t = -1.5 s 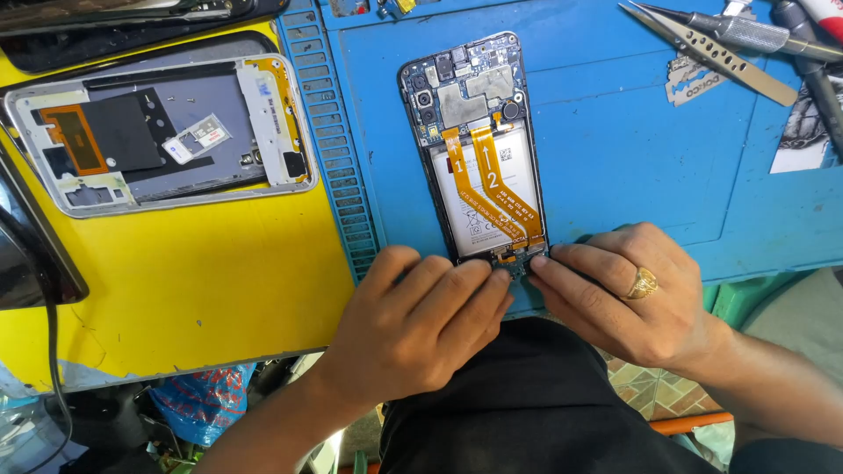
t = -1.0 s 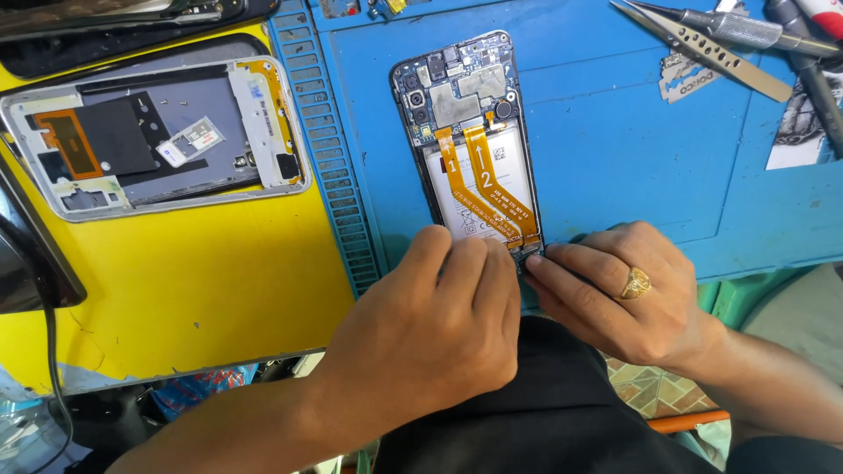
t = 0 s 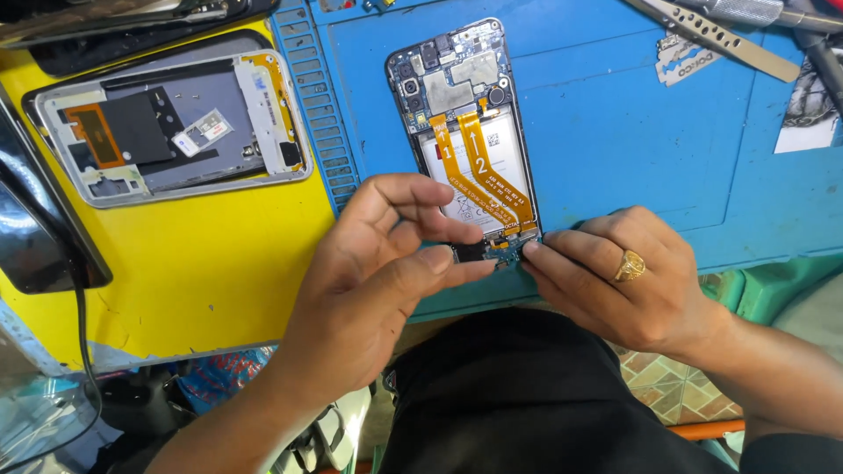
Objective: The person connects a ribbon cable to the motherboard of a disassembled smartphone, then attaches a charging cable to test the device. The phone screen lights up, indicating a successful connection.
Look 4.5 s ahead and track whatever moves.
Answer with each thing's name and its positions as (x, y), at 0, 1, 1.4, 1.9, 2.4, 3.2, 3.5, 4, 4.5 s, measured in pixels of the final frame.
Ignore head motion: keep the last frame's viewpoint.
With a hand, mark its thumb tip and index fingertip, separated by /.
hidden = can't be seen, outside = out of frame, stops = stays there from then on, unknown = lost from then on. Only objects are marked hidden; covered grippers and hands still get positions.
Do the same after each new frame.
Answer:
left hand: (442, 256)/(445, 205) (430, 237)/(438, 192) (430, 238)/(434, 192) (501, 236)/(524, 232) (528, 184)/(506, 231) (492, 246)/(460, 271) (492, 246)/(466, 266) (490, 246)/(467, 264) (490, 252)/(458, 267)
right hand: (534, 268)/(531, 245) (533, 264)/(534, 246) (531, 262)/(533, 246) (534, 262)/(530, 244) (547, 249)/(541, 253) (537, 261)/(533, 242) stops

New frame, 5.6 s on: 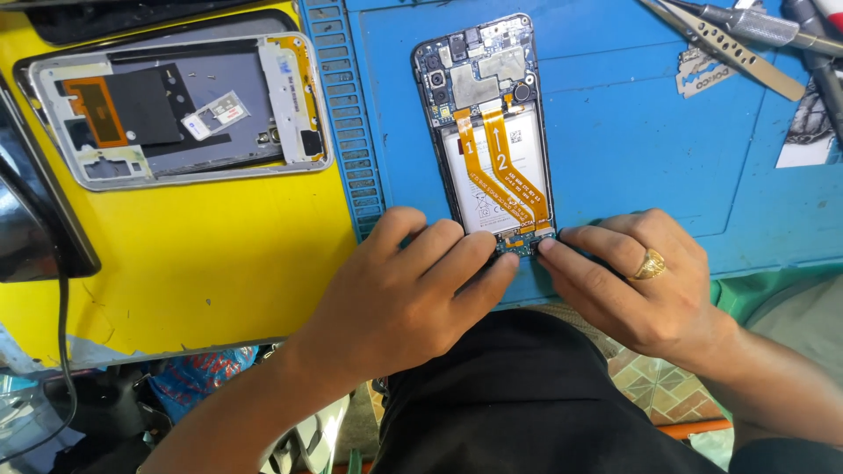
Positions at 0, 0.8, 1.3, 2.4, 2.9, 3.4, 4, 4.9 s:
disassembled smartphone with orange ribbon cables: (483, 141) (499, 156) (622, 72) (618, 153) (636, 209) (641, 239) (667, 284) (660, 274)
left hand: (501, 267)/(508, 262) (553, 177)/(577, 150) (619, 177)/outside (616, 164)/(625, 130) (647, 230)/(665, 188) (654, 253)/(692, 222) (673, 331)/(709, 253) (673, 308)/(711, 249)
right hand: (557, 260)/(548, 242) (645, 229)/(652, 178) (625, 217)/(577, 178) (603, 193)/(601, 194) (642, 234)/(642, 178) (653, 251)/(648, 210) (685, 288)/(676, 250) (672, 279)/(674, 242)

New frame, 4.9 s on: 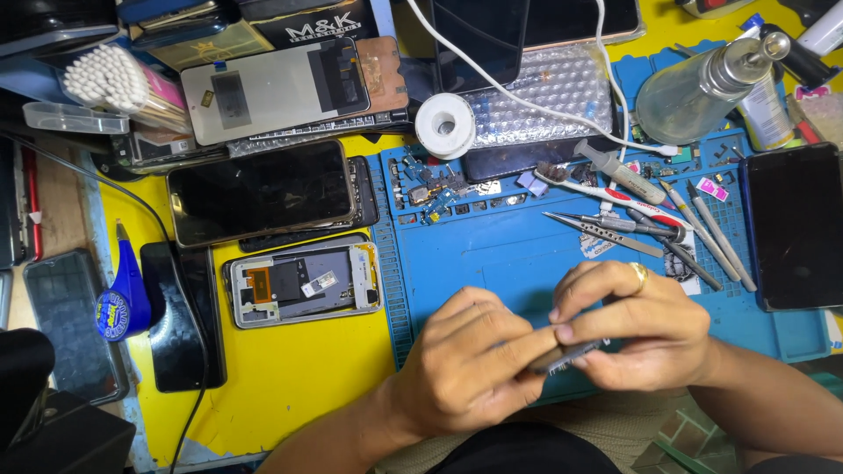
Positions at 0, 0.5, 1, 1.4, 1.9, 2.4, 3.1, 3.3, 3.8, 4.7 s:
disassembled smartphone with orange ribbon cables: (560, 354) (559, 328) (563, 331) (562, 329) (558, 317) (546, 312) (538, 297) stops
left hand: (553, 365)/(559, 334) (544, 349)/(549, 315) (540, 344)/(553, 322) (540, 342)/(549, 327) (525, 330)/(542, 305) (512, 315)/(524, 264) (514, 300)/(521, 278) (521, 302)/(525, 280) (527, 313)/(532, 288) (527, 312)/(532, 290)
right hand: (568, 357)/(562, 336) (560, 338)/(558, 310) (562, 341)/(559, 315) (561, 341)/(559, 316) (560, 321)/(557, 293) (567, 290)/(569, 271) (554, 302)/(585, 282) (541, 299)/(554, 287) (543, 321)/(555, 302) (545, 318)/(551, 300)

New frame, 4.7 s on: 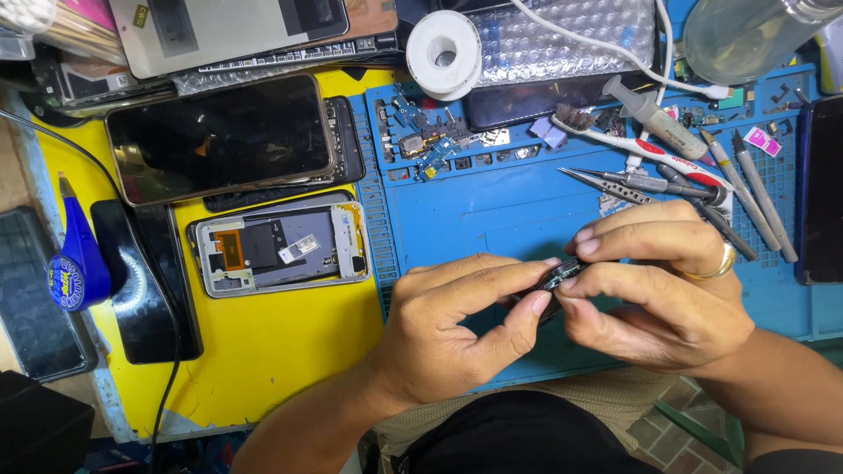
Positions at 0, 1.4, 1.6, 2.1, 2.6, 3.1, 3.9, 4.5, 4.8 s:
disassembled smartphone with orange ribbon cables: (557, 280) (573, 309) (590, 302) (587, 301) (591, 298) (596, 299) (595, 309) (595, 318) (602, 322)
left hand: (542, 294)/(549, 268) (546, 328)/(555, 306) (544, 331)/(558, 294) (546, 330)/(573, 304) (547, 323)/(572, 304) (547, 325)/(571, 309) (555, 332)/(574, 315) (556, 333)/(579, 319) (559, 341)/(586, 327)
right hand: (561, 299)/(570, 278) (553, 333)/(594, 283) (554, 326)/(595, 326) (555, 324)/(563, 325) (553, 321)/(565, 324) (557, 333)/(619, 304) (565, 339)/(626, 319) (571, 342)/(632, 307) (568, 343)/(630, 298)

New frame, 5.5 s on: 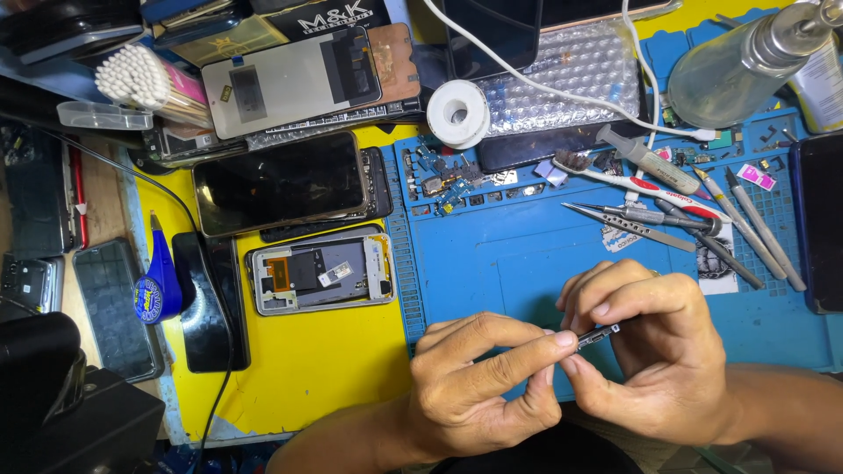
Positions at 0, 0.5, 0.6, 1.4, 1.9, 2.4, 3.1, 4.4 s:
disassembled smartphone with orange ribbon cables: (589, 337) (588, 339) (588, 339) (590, 342) (585, 342) (586, 342) (580, 311) (576, 305)
left hand: (549, 354)/(570, 341) (548, 355)/(568, 341) (549, 353)/(570, 341) (552, 355)/(568, 341) (552, 355)/(568, 340) (554, 354)/(570, 343) (542, 323)/(560, 301) (541, 322)/(556, 283)
right hand: (562, 358)/(609, 319) (561, 360)/(610, 325) (561, 360)/(609, 325) (561, 361)/(608, 329) (562, 361)/(613, 335) (563, 361)/(615, 338) (558, 334)/(596, 291) (561, 319)/(593, 292)

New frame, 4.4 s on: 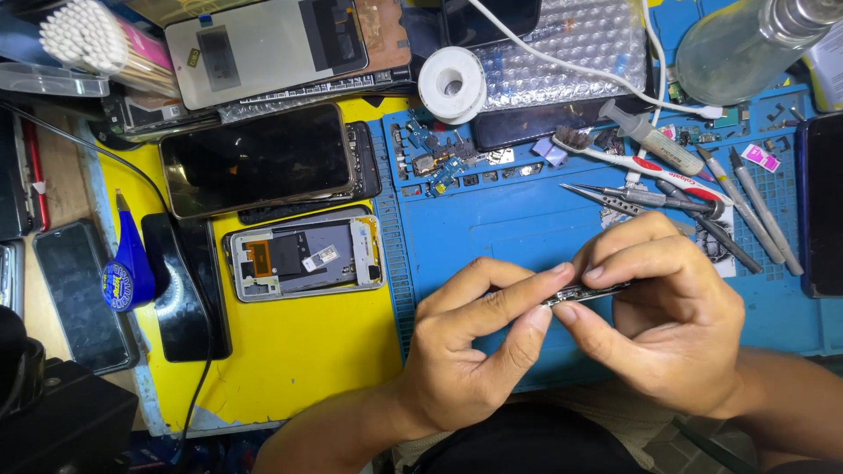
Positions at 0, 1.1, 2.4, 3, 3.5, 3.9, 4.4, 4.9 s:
disassembled smartphone with orange ribbon cables: (580, 292) (578, 285) (564, 305) (555, 302) (523, 261) (519, 270) (515, 276) (479, 222)
left hand: (542, 311)/(560, 269) (540, 302)/(557, 261) (525, 288)/(541, 261) (527, 275)/(529, 241) (486, 240)/(506, 219) (499, 256)/(498, 268) (492, 240)/(504, 230) (417, 206)/(423, 212)
right hand: (561, 306)/(597, 278) (564, 296)/(606, 267) (558, 287)/(592, 248) (555, 266)/(581, 211) (545, 264)/(525, 229) (542, 281)/(527, 247) (535, 282)/(514, 248) (529, 303)/(512, 267)

